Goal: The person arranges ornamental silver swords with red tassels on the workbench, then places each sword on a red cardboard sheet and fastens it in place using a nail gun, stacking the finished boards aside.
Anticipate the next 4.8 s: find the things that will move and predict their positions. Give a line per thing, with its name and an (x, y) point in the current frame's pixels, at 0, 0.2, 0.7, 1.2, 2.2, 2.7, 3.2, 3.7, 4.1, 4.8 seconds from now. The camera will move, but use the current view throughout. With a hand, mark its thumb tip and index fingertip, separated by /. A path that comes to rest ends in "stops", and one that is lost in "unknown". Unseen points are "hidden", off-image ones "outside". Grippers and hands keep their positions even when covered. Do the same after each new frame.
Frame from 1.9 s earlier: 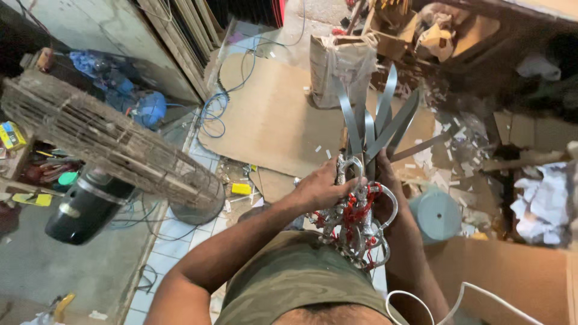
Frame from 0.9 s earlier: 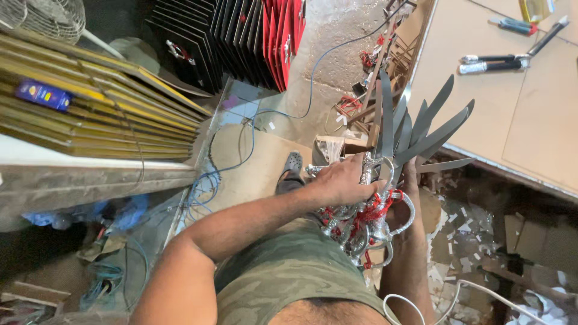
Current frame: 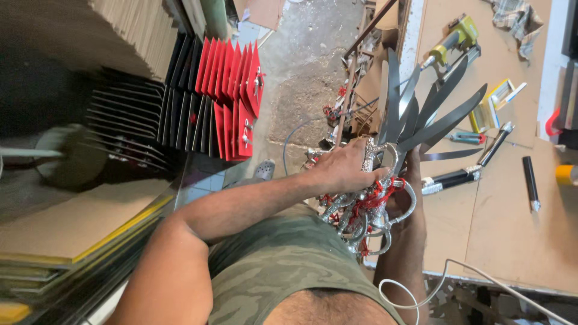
bunch of silver swords with red tassels: (388, 162) (389, 143) (377, 75) (401, 15) outside outside outside stops
plaid cloth: (517, 20) (517, 20) (517, 20) (517, 20) (517, 20) (517, 20) (519, 15) (499, 74) stops
silver sword with red tassel: hidden hidden hidden hidden hidden outside outside outside outside (483, 10)
left hand: (387, 172)/(365, 138) (385, 142)/(366, 115) (376, 56)/(355, 40) outside outside outside outside outside outside outside
right hand: (417, 142)/(386, 141) (418, 114)/(385, 117) (404, 22)/(376, 36) outside outside outside outside outside outside outside

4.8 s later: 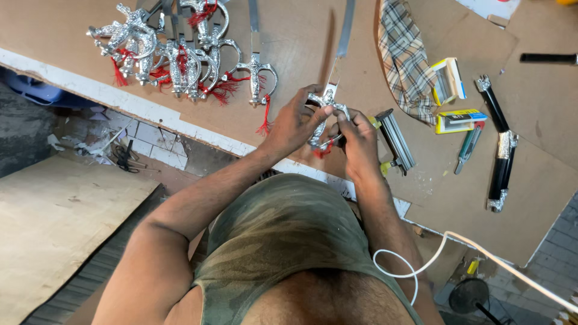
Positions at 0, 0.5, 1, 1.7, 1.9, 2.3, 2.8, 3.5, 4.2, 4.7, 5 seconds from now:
silver sword with red tassel: (331, 86) (335, 57) stops
silver sword with red tassel: (255, 51) (268, 63) (302, 60) (316, 61) (319, 61) (346, 62) stops
silver sword with red tassel: outside outside outside outside outside outside (253, 11) (262, 43) outside (203, 10) (209, 21)
left hand: (342, 100)/(329, 75) (305, 78)/(297, 66) (318, 100)/(320, 91) (314, 93)/(324, 104) (320, 92)/(329, 89) (248, 18)/outside (216, 24)/(225, 25) (224, 5)/(252, 22) outside outside outside
right hand: (334, 92)/(324, 85) (311, 71)/(319, 56) (327, 134)/(344, 83) (327, 150)/(329, 155) (333, 119)/(326, 119) (340, 58)/(347, 57) (295, 79)/(303, 63) (257, 69)/(244, 58) (209, 84)/(208, 82) (229, 95)/(212, 85) (240, 106)/(235, 95)

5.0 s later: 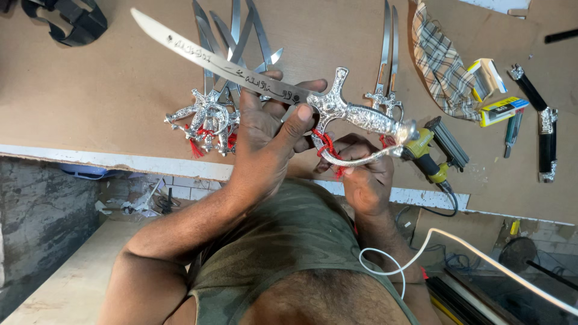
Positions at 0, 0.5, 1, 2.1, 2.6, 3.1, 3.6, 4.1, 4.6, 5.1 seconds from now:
silver sword with red tassel: (298, 97) (330, 115) (419, 162) (462, 162) (469, 161) (449, 149) (443, 141) (425, 145) (387, 140) (312, 121)
left hand: (300, 112)/(277, 76) (343, 142)/(312, 91) (440, 195)/(431, 155) (454, 160)/(411, 114) (480, 166)/(453, 134) (479, 145)/(427, 118) (475, 135)/(419, 114) (459, 144)/(409, 123) (421, 142)/(380, 118) (345, 121)/(319, 105)
right hand: (350, 167)/(343, 158) (363, 180)/(357, 167) (410, 214)/(407, 176) (493, 198)/(473, 192) (517, 183)/(482, 173) (476, 201)/(455, 189) (461, 213)/(459, 215) (437, 208)/(434, 195) (411, 201)/(415, 186) (349, 194)/(348, 183)

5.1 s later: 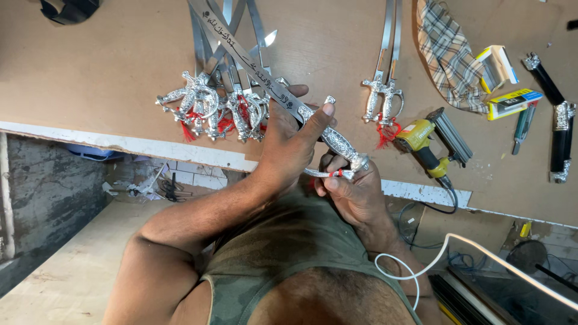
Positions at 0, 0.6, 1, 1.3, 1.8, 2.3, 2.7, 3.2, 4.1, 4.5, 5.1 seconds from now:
silver sword with red tassel: (291, 104) (263, 87) (239, 77) (283, 82) (376, 66) (371, 61) stops
silver sword with red tassel: (209, 69) (209, 69) (209, 69) (209, 69) (209, 59) (217, 74) (237, 65) (248, 72) (237, 79) (227, 76) (372, 72)
left hand: (326, 105)/(304, 89) (286, 81)/(274, 73) (265, 72)/(248, 58) (314, 106)/(294, 70) (223, 56)/(211, 43) (201, 35)/(230, 31) (191, 18)/(222, 16) (211, 30)/(238, 23) (218, 54)/(222, 33) (197, 38)/(205, 23) (223, 54)/(210, 58)
right hand: (329, 182)/(330, 172) (305, 158)/(300, 152) (289, 160)/(286, 150) (306, 121)/(304, 106) (381, 98)/(400, 94) (295, 131)/(293, 110) (276, 152)/(277, 119) (285, 164)/(291, 149) (291, 152)/(293, 148) (282, 172)/(278, 171) (369, 94)/(368, 88)

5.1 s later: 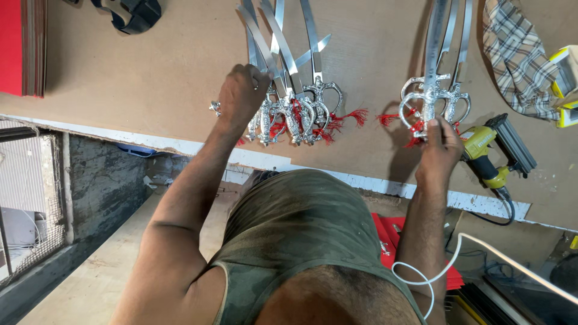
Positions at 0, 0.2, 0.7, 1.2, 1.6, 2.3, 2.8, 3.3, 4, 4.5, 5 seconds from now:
silver sword with red tassel: (431, 77) (446, 81) stops
silver sword with red tassel: (275, 79) (275, 79) (285, 87) (323, 96) (347, 96) (351, 114) (315, 107) (379, 131) (446, 169) (472, 177) (477, 197)
left hand: (284, 63)/(269, 66) (304, 83)/(273, 72) (284, 74)/(291, 86) (312, 88)/(319, 84) (329, 88)/(336, 83) (338, 105)/(347, 103) (316, 101)/(305, 82) (382, 129)/(354, 93) (450, 163)/(418, 124) (452, 163)/(420, 139) (457, 177)/(427, 158)
right hand: (433, 103)/(431, 95) (430, 104)/(456, 97) (359, 143)/(366, 124) (423, 187)/(379, 119) (362, 162)/(357, 139) (361, 179)/(349, 165) (389, 184)/(371, 189) (429, 228)/(404, 203) (496, 235)/(454, 220) (518, 245)/(490, 241) (510, 231)/(530, 226)

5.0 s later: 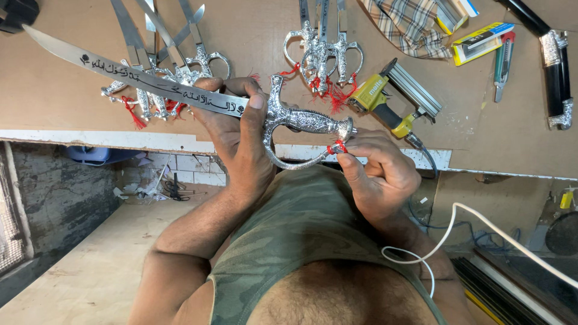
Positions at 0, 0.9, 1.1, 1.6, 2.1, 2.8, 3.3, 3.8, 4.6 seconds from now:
silver sword with red tassel: (244, 108) (255, 109) (247, 115) (229, 83) (295, 17) (278, 18) stops
silver sword with red tassel: (176, 59) (176, 59) (176, 59) (176, 59) (162, 52) (135, 46) (79, 27) (102, 38) (305, 39)
left hand: (259, 102)/(224, 87) (269, 109)/(249, 89) (258, 111)/(232, 94) (261, 91)/(231, 58) (181, 54)/(157, 46) (127, 38)/(147, 41) (41, 18)/(77, 23) (86, 37)/(120, 40) (145, 72)/(132, 67)
right hand: (340, 155)/(354, 145) (317, 156)/(319, 146) (307, 153)/(308, 145) (289, 125)/(288, 102) (321, 36)/(341, 25) (194, 82)/(198, 66) (177, 123)/(175, 115) (179, 113)/(189, 84) (289, 75)/(301, 59)

